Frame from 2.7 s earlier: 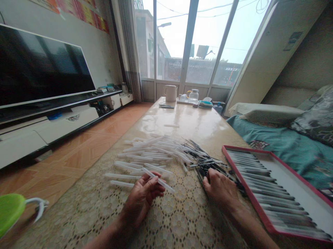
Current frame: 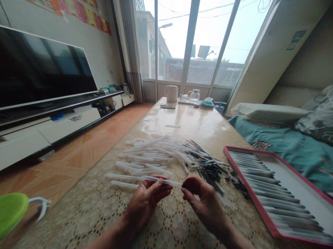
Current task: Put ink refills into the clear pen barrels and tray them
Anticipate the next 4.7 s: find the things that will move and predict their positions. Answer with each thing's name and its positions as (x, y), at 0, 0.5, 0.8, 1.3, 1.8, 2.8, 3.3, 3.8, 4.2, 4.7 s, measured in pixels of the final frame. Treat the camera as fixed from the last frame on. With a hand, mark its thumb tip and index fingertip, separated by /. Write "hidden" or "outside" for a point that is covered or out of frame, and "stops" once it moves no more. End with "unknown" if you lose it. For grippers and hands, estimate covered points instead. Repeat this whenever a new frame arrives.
clear pen barrel: (162, 181) (164, 183) (163, 183) (164, 184) (165, 184) (165, 185) (165, 190) (197, 166) (198, 164) (194, 167)
left hand: (164, 181)/(164, 179) (165, 183)/(167, 182) (165, 182)/(166, 181) (165, 184)/(167, 182) (166, 183)/(167, 182) (167, 185)/(168, 183) (175, 195)/(177, 192) (173, 209)/(182, 198) (187, 174)/(193, 176) (180, 170)/(183, 167)
right hand: (183, 189)/(184, 189) (183, 186)/(184, 193) (184, 187)/(183, 191) (184, 189)/(184, 198) (185, 188)/(185, 199) (184, 189)/(186, 204) (179, 198)/(177, 197) (200, 175)/(199, 179) (202, 174)/(201, 178) (200, 177)/(199, 182)

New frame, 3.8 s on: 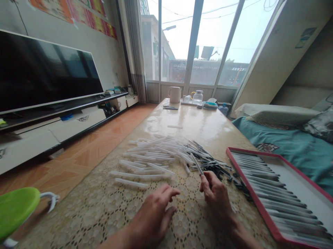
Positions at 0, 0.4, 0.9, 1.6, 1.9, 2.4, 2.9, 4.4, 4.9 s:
clear pen barrel: (198, 166) (199, 164) (195, 167) (177, 185) (176, 188) (178, 195) (230, 159) hidden hidden
small clear pen cap: hidden hidden (180, 168) (165, 179) (167, 185) hidden hidden hidden hidden
clear pen barrel: hidden hidden hidden hidden hidden hidden hidden (180, 171) (163, 177)
left hand: (174, 207)/(183, 196) (188, 174)/(194, 176) (181, 169)/(184, 167) (166, 177)/(165, 178) (170, 181)/(167, 185) (172, 188)/(171, 193) (162, 173)/(161, 168) (175, 182)/(176, 176) (166, 177)/(169, 177)
right hand: (201, 174)/(200, 179) (203, 174)/(202, 178) (201, 177)/(200, 182) (191, 195)/(188, 196) (186, 195)/(187, 200) (185, 198)/(189, 214) (236, 163)/(231, 165) (195, 179)/(197, 184) (205, 165)/(200, 165)

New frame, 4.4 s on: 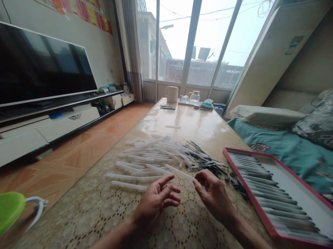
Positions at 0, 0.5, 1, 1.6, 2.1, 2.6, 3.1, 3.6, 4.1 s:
clear pen barrel: (180, 172) (162, 179) (159, 177) (158, 176) (157, 175) (160, 177) (162, 179) (164, 180) (166, 182)
black ink refill: hidden hidden (199, 167) (193, 177) (159, 175) (161, 177) (162, 179) (164, 180) (166, 182)
left hand: (176, 184)/(175, 177) (166, 179)/(169, 179) (162, 177)/(164, 177) (159, 176)/(161, 174) (158, 177)/(159, 175) (161, 178)/(160, 177) (166, 180)/(165, 178) (167, 180)/(167, 178) (171, 182)/(170, 181)
right hand: (195, 180)/(197, 185) (204, 166)/(199, 165) (203, 163)/(200, 166) (206, 175)/(205, 176) (207, 175)/(204, 174) (211, 174)/(210, 175) (193, 180)/(191, 180) (185, 187)/(186, 185) (186, 185)/(186, 194)

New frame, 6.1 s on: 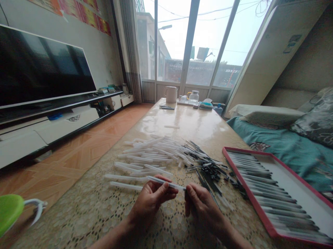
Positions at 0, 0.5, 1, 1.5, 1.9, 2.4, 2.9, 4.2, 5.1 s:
clear pen barrel: (166, 183) (166, 187) (198, 164) (198, 164) (180, 180) (177, 187) (174, 195) hidden hidden
small clear pen cap: hidden hidden hidden hidden (164, 180) (160, 184) (164, 191) hidden hidden
left hand: (170, 184)/(169, 183) (176, 191)/(176, 190) (182, 201)/(190, 204) (182, 165)/(187, 166) (166, 180)/(166, 179) (162, 184)/(161, 182) (165, 186)/(162, 195) (151, 172)/(153, 172) (152, 172)/(154, 175)
right hand: (186, 185)/(186, 202) (181, 194)/(179, 192) (200, 175)/(197, 179) (202, 175)/(199, 178) (194, 190)/(190, 190) (193, 195)/(188, 194) (182, 200)/(183, 205) (257, 169)/(254, 168) (186, 158)/(185, 158)

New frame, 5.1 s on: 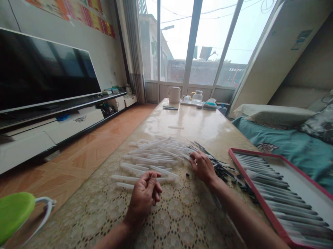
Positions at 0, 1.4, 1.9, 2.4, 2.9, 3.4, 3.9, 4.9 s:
clear pen barrel: (186, 157) (162, 176) (162, 180) (159, 174) (164, 180) (166, 181) (168, 184) (168, 183)
black ink refill: hidden (195, 175) (179, 185) (161, 175) (164, 180) (166, 181) (168, 184) (168, 183)
small black pen cap: (187, 175) (187, 175) (187, 175) (188, 174) (188, 185) (186, 185) (188, 189) hidden
left hand: (159, 174)/(161, 177) (155, 174)/(159, 174) (163, 178)/(166, 178) (155, 175)/(159, 173) (164, 178)/(166, 177) (167, 180)/(169, 179) (169, 183)/(171, 182) (170, 182)/(171, 182)
right hand: (192, 159)/(191, 160) (202, 177)/(200, 182) (189, 189)/(187, 190) (192, 172)/(187, 174) (189, 184)/(189, 186) (186, 188)/(187, 187) (189, 186)/(189, 200) (188, 189)/(188, 198)

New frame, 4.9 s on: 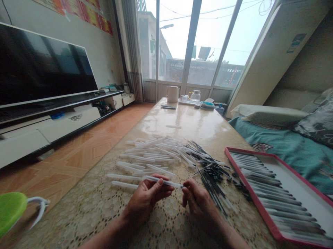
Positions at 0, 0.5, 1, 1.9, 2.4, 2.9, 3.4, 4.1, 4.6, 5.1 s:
clear pen barrel: (164, 182) (164, 182) (166, 185) (195, 164) (195, 165) (193, 163) (192, 164) (192, 167) (174, 184) (171, 188)
small clear pen cap: hidden hidden hidden hidden hidden hidden hidden (174, 166) (156, 178) (159, 183)
pile of clear pen barrels: (148, 158) (148, 158) (148, 158) (149, 159) (149, 170) (149, 173) (151, 169) stops
left hand: (165, 180)/(167, 180) (166, 181)/(168, 181) (167, 185)/(170, 184) (168, 160)/(168, 148) (164, 201)/(174, 177) (135, 199)/(139, 173) (160, 164)/(165, 151) (175, 167)/(177, 166) (157, 177)/(156, 178) (162, 181)/(161, 182)
right hand: (183, 187)/(183, 196) (185, 187)/(184, 197) (185, 187)/(186, 201) (199, 178)/(196, 177) (199, 178)/(196, 177) (199, 179)/(195, 177) (198, 180)/(194, 179) (199, 181)/(195, 178) (185, 193)/(184, 194) (183, 195)/(181, 198)

